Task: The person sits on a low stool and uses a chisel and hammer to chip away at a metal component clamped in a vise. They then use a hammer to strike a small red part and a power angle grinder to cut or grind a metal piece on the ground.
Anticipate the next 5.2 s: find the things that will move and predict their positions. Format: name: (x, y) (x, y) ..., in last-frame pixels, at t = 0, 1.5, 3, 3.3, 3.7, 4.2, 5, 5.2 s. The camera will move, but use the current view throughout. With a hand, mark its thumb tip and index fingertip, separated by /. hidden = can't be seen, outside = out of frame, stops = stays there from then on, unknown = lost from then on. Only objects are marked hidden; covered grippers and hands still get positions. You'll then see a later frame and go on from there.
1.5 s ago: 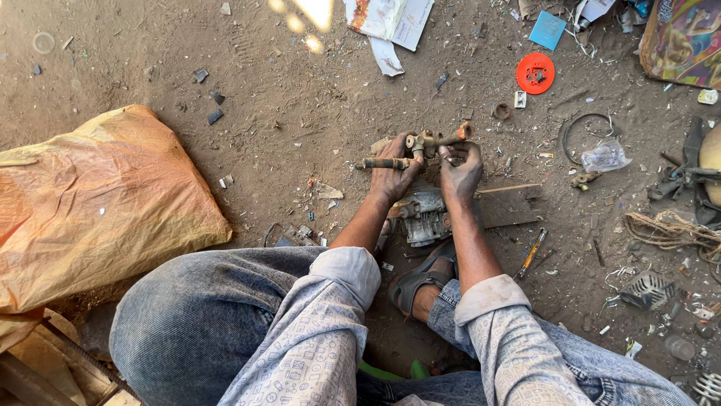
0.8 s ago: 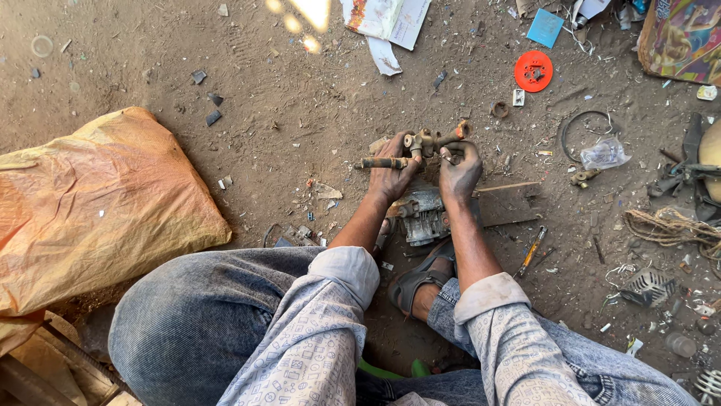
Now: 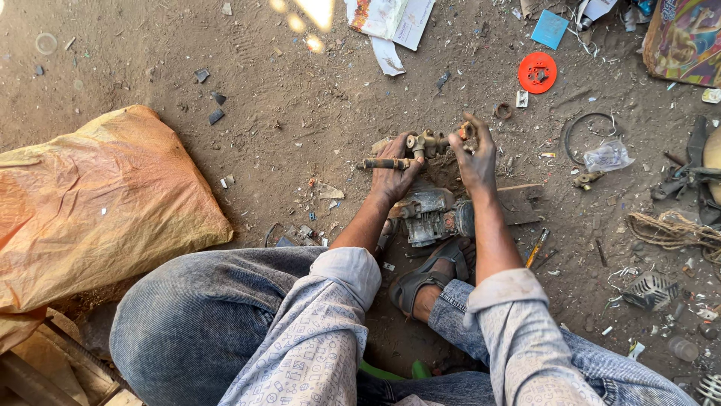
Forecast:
brass valve fitting with red cap: (453, 139) (642, 129) outside outside outside outside (717, 363) (676, 345)
left hand: (422, 160)/(412, 134) (449, 134)/(422, 111) outside outside outside outside outside outside
right hand: (453, 138)/(466, 118) (698, 102)/(669, 100) outside outside outside outside outside outside

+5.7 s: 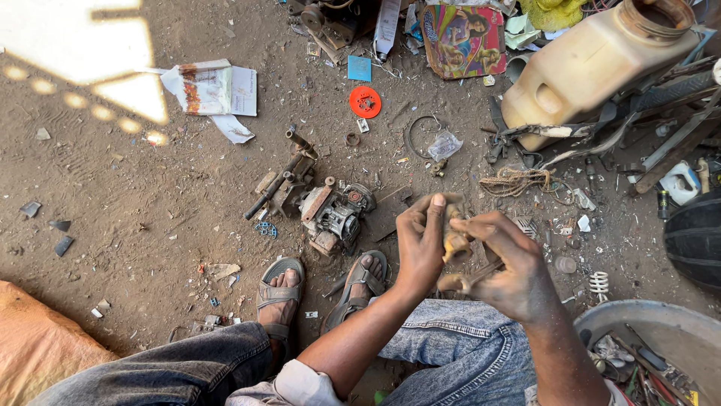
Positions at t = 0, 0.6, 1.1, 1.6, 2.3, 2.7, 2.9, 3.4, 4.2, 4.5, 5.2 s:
brass valve fitting with red cap: (453, 231) (470, 220) (484, 229) (451, 204) (378, 255) (360, 262) (363, 262) (389, 237) stops
hammer: hidden hidden hidden hidden (415, 314) (415, 314) (415, 314) (415, 314) (422, 314) (433, 265) (422, 246)
left hand: (441, 197)/(459, 200) (486, 229)/(472, 198) (491, 252)/(485, 220) (452, 221)/(445, 200) (379, 258)/(377, 247) (346, 269)/(355, 258) (355, 269)/(358, 257) (391, 241)/(385, 235) (388, 241)/(383, 232) (384, 241)/(381, 232) (383, 248)/(378, 239)
right hand: (444, 284)/(458, 226) (505, 238)/(509, 208) (521, 232)/(516, 208) (528, 225)/(526, 214) (399, 309)/(401, 303) (432, 311)/(434, 308) (448, 320)/(451, 321) (450, 343)/(462, 331) (421, 342)/(429, 333) (431, 289)/(436, 287) (422, 271)/(429, 275)

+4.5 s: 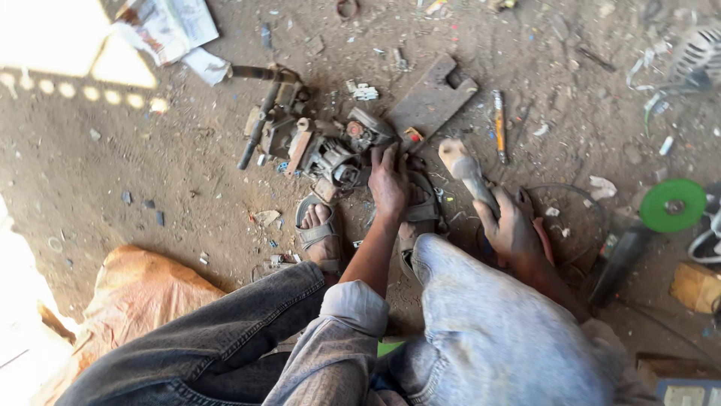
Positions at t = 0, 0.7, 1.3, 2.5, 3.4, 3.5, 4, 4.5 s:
brass valve fitting with red cap: (403, 144) (407, 148) (407, 150) (404, 153) (399, 154) (396, 143) (400, 155) (399, 166)
hammer: (469, 176) (449, 155) (456, 140) (437, 148) (440, 132) (444, 111) (459, 127) (460, 149)
left hand: (404, 156)/(398, 145) (406, 164)/(399, 153) (407, 165)/(397, 155) (403, 161)/(392, 150) (396, 159)/(385, 146) (398, 167)/(388, 155) stops
right hand: (477, 204)/(487, 197) (461, 182)/(475, 182) (466, 171)/(477, 172) (446, 168)/(462, 172) (449, 155)/(462, 151) (457, 158)/(469, 152) (470, 160)/(482, 161) (465, 175)/(479, 179)

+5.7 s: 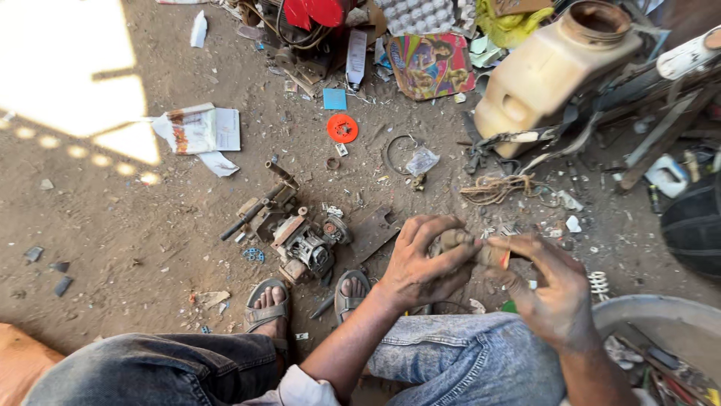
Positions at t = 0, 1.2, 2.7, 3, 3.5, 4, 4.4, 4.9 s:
brass valve fitting with red cap: (473, 250) (479, 255) (430, 223) (360, 209) (382, 220) (378, 228) (390, 241) (401, 254)
notched flat metal plate: (372, 232) (372, 232) hidden (390, 226) (398, 224) (407, 218) (411, 226) (422, 232)
left hand: (466, 272)/(475, 246) (465, 282)/(480, 225) (420, 231)/(426, 216) (358, 213)/(354, 204) (375, 220)/(378, 215) (371, 231)/(371, 218) (382, 240)/(382, 235) (396, 255)/(393, 244)
right hand: (487, 272)/(498, 241) (492, 273)/(511, 248) (460, 242)/(470, 200) (387, 264)/(399, 230) (363, 264)/(395, 224) (372, 259)/(401, 218) (397, 276)/(418, 229) (409, 277)/(435, 245)

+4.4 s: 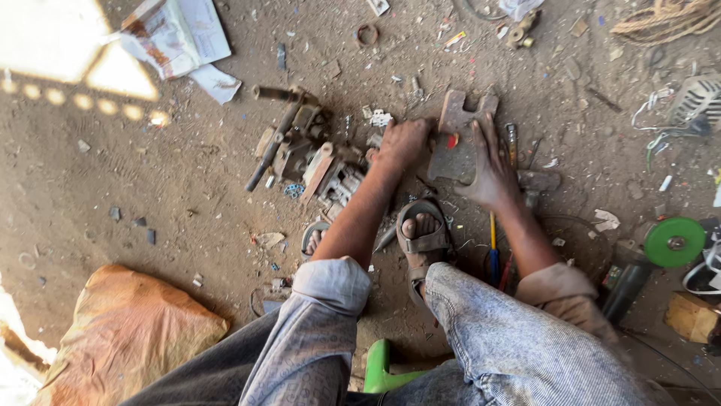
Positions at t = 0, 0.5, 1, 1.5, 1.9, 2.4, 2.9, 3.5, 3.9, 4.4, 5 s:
brass valve fitting with red cap: (440, 141) (460, 153) (451, 156) (448, 161) (451, 178) (449, 182) (450, 180) (444, 171) (445, 181) (442, 167) (445, 173)
hammer: (536, 188) (536, 188) (533, 192) (535, 195) (512, 173) (485, 181) (488, 185) (569, 180) (528, 171) (527, 160) (498, 185)
notched flat metal plate: (462, 138) (482, 142) (449, 158) stops
left hand: (428, 143)/(428, 133) (453, 156)/(449, 140) (438, 151)/(432, 147) (431, 148)/(432, 158) (433, 167)/(434, 173) (433, 172)/(433, 178) (432, 171)/(433, 174) (425, 160)/(426, 163) (425, 170)/(428, 177) (428, 171)/(428, 172) (433, 187)/(429, 170)
right hand: (456, 188)/(480, 120) (474, 185)/(511, 137) (513, 228)/(533, 223) (521, 232)/(530, 230) (507, 224)/(515, 233) (490, 228)/(498, 236) (496, 228)/(514, 241) (506, 227)/(515, 232) (525, 224)/(530, 232) (520, 208)/(529, 210) (501, 223)/(504, 238)

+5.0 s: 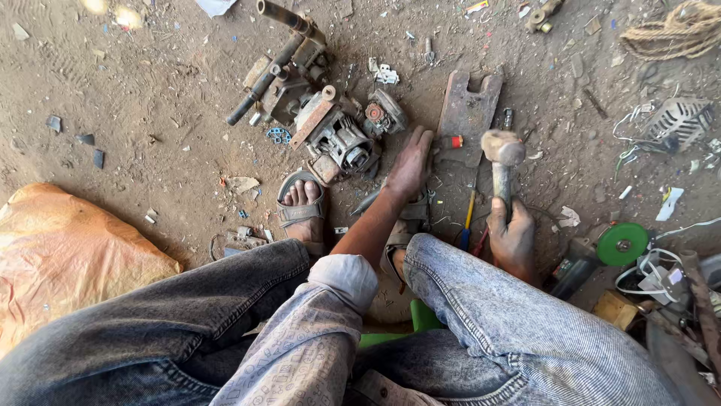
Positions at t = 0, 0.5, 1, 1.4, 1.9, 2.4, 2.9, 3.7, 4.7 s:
brass valve fitting with red cap: (446, 142) (448, 138) (445, 137) (446, 140) (445, 139) (439, 150) (438, 147) (482, 140) (645, 261)
hammer: (502, 161) (480, 160) (516, 160) (497, 143) (520, 143) (525, 137) (544, 153) (525, 167) hidden
left hand: (431, 154)/(431, 136) (436, 150)/(438, 136) (429, 151)/(437, 133) (424, 158)/(437, 137) (418, 162)/(436, 138) (416, 166)/(430, 145) (418, 153)/(429, 139) (481, 147)/(484, 119) (644, 267)/(657, 238)
right hand: (495, 200)/(494, 215) (475, 193)/(479, 198) (503, 202)/(501, 209) (497, 193)/(501, 210) (512, 192)/(517, 204) (517, 184)/(520, 191) (518, 191)/(517, 201) (559, 149)/(580, 123) (677, 302)/outside

